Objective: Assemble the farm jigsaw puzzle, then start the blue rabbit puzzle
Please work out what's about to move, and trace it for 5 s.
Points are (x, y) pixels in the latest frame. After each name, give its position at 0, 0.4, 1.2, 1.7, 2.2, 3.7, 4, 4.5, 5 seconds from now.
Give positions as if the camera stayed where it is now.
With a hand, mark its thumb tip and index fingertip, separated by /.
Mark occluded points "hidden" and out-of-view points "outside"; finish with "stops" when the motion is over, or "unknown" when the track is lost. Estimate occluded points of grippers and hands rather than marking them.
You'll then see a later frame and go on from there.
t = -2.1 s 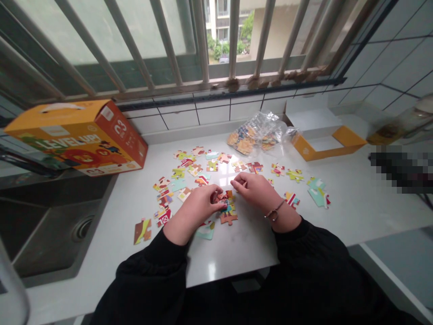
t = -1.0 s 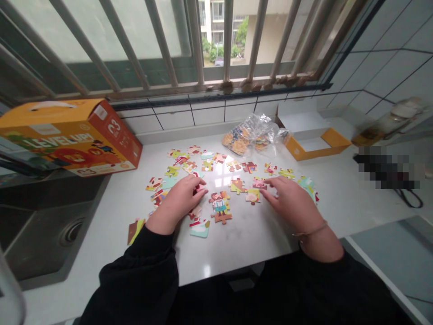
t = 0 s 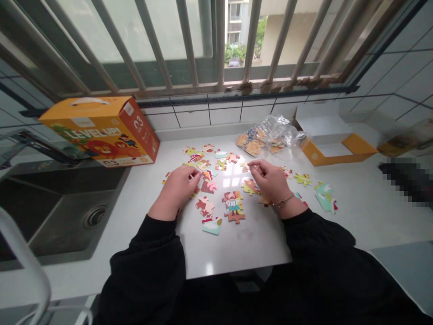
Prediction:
mint puzzle piece with red and lime tip: (327, 203) (327, 203) (327, 203) (327, 202) (327, 201) (313, 203) stops
left hand: (200, 176)/(199, 180) (195, 175)/(195, 180) (173, 170)/(176, 170) (163, 165)/(169, 166) unknown
right hand: (255, 168)/(251, 167) (264, 166)/(261, 163) (301, 153)/(288, 155) (381, 167)/(351, 161) (335, 198)/(336, 196) (315, 208)/(312, 205) (316, 206)/(313, 204) stops

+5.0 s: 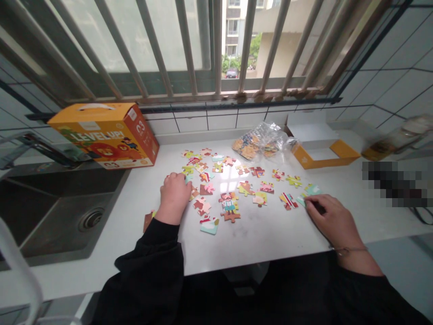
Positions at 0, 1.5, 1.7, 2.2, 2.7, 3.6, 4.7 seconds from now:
brown and lime path puzzle piece: (246, 188) (219, 207) (217, 212) (218, 211) (219, 208) stops
left hand: (188, 183)/(185, 181) (198, 196)/(207, 193) (212, 200)/(212, 197) (220, 213)/(219, 207) (222, 213)/(220, 206) (225, 216)/(223, 203) (224, 215)/(225, 203)
right hand: (308, 204)/(306, 203) (227, 210)/(227, 202) (225, 222)/(220, 205) (233, 209)/(230, 197) (232, 210)/(231, 198) (232, 213)/(229, 205) (230, 213)/(232, 213)

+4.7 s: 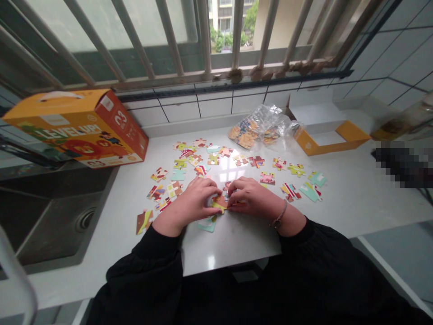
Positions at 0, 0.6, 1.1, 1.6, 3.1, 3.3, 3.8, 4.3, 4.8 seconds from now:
mint puzzle piece with red roof edge and olive spot: (207, 225) (207, 225) (207, 225) (207, 225) (216, 256) (217, 253) (299, 216) (354, 197) (350, 192)
left hand: (222, 211)/(222, 199) (222, 210)/(224, 200) (222, 210)/(223, 202) (222, 210)/(224, 202) (223, 204)/(221, 196) (223, 204)/(221, 197) (222, 204)/(219, 198) (219, 199)/(217, 198) (225, 211)/(219, 201)
right hand: (228, 208)/(230, 209) (228, 208)/(230, 207) (228, 207)/(229, 207) (228, 205)/(226, 203) (219, 268)/(224, 264) (221, 264)/(221, 259) (309, 230)/(300, 221) (361, 212)/(356, 207) (307, 186)/(306, 184)

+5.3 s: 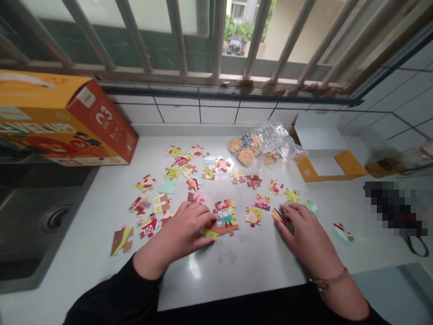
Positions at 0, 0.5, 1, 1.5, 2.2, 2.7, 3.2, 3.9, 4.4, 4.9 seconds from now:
red, white and yellow striped puzzle piece: (281, 216) (256, 213) (254, 213) (255, 212) (283, 217) stops
brown and green puzzle piece with white fence: (189, 170) (189, 170) (189, 170) (189, 169) (227, 211) (252, 223) (245, 229) (241, 221) (241, 222) (245, 225)
right hand: (277, 219)/(278, 209) (260, 219)/(258, 217) (258, 222)/(253, 221) (256, 222)/(252, 221) (251, 223)/(252, 211) (256, 217)/(252, 217) (251, 223)/(244, 222) (246, 214)/(241, 213) (247, 215)/(244, 214) (249, 218)/(247, 219)

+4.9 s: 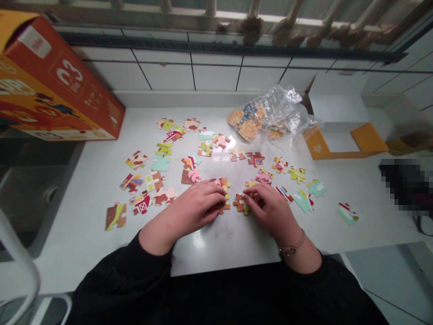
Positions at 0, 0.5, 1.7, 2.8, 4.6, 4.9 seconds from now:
brown and green puzzle piece with white fence: (242, 203) (237, 201) (235, 210) stops
left hand: (222, 208)/(226, 206) (221, 206)/(223, 204) (221, 203)/(225, 204) (217, 203)/(223, 204) (99, 223)/(94, 209) (120, 225)/(116, 208)
right hand: (246, 196)/(245, 197) (249, 215)/(241, 204) (246, 221)/(236, 219) (260, 209)/(254, 205) (242, 239)/(240, 238) (242, 238)/(241, 237)

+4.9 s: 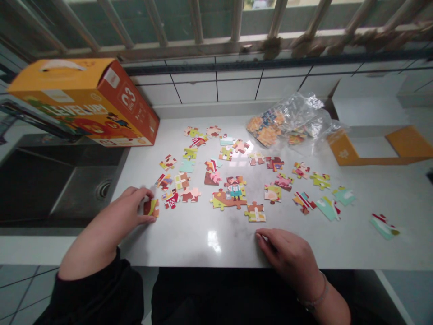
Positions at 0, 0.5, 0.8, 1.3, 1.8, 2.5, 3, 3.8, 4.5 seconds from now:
brown corner puzzle piece with lime stripe: (151, 208) (218, 211) (243, 214) (241, 214) (243, 215) stops
left hand: (155, 215)/(152, 201) (217, 215)/(202, 214) (244, 215)/(230, 214) (236, 216)/(229, 218) (240, 223)/(244, 213) (242, 220)/(249, 210) (243, 222)/(247, 211) (240, 220)/(247, 212) (241, 219)/(246, 210)
right hand: (262, 238)/(260, 237) (262, 237)/(258, 236) (259, 231)/(256, 220) (252, 224)/(248, 214) (253, 223)/(245, 210) (267, 221)/(261, 214) (272, 221)/(263, 211) stops

